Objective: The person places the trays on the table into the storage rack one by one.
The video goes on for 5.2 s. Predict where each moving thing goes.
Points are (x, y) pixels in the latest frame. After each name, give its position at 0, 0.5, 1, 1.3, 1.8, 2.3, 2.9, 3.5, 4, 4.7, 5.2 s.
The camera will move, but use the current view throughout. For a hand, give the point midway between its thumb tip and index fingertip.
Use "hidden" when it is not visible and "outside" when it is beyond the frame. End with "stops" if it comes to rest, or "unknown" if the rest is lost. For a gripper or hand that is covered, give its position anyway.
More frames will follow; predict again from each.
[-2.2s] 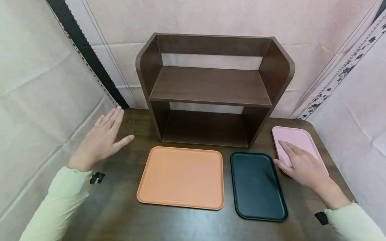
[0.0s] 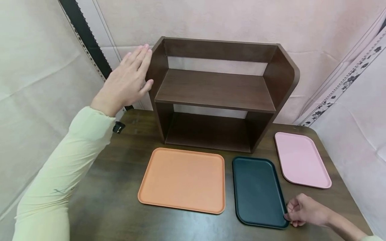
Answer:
dark green tray: (260, 191) (262, 192) (260, 191) (259, 189) (254, 182) (243, 172) (227, 163) (211, 138) (198, 105) (187, 89) (182, 87)
right hand: (288, 218) (291, 216) (293, 211) (295, 208) (293, 200) (279, 190) (275, 181) (254, 158) (233, 127) (213, 105) (203, 100)

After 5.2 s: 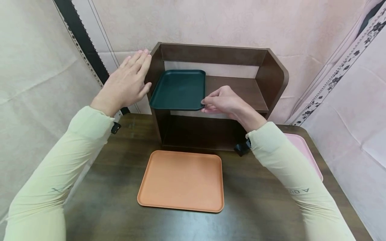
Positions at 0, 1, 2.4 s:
right hand: (200, 102) (199, 104) (257, 111)

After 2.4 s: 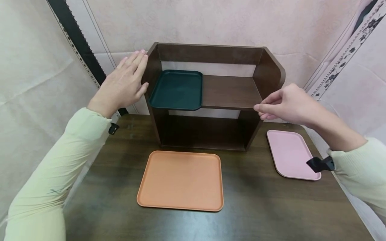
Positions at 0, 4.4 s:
right hand: (255, 109) (313, 178)

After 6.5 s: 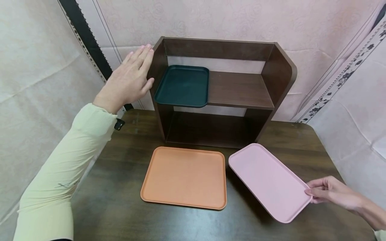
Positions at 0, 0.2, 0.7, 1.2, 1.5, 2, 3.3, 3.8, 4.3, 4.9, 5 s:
pink tray: hidden (267, 180) (265, 172) (263, 163) (263, 157) (258, 130) (247, 87) stops

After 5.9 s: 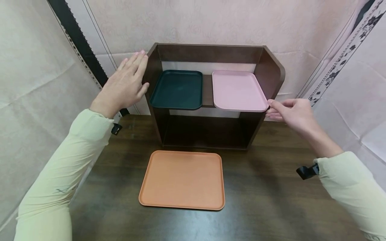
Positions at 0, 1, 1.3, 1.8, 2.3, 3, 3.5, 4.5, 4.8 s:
right hand: (268, 102) (278, 68) (274, 68) (273, 68) unknown

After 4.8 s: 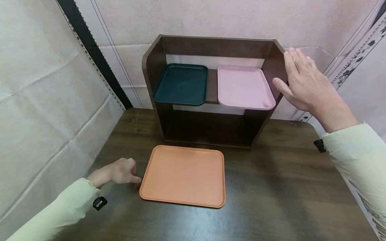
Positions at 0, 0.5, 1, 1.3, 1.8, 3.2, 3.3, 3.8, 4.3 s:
orange tray: (184, 175) (185, 175) (185, 175) (185, 175) (185, 174) (196, 173) (198, 171) (205, 157) (206, 148)
left hand: (136, 179) (139, 191) (141, 191) (140, 192) (142, 191) (156, 184) (158, 182) (165, 169) (170, 159)

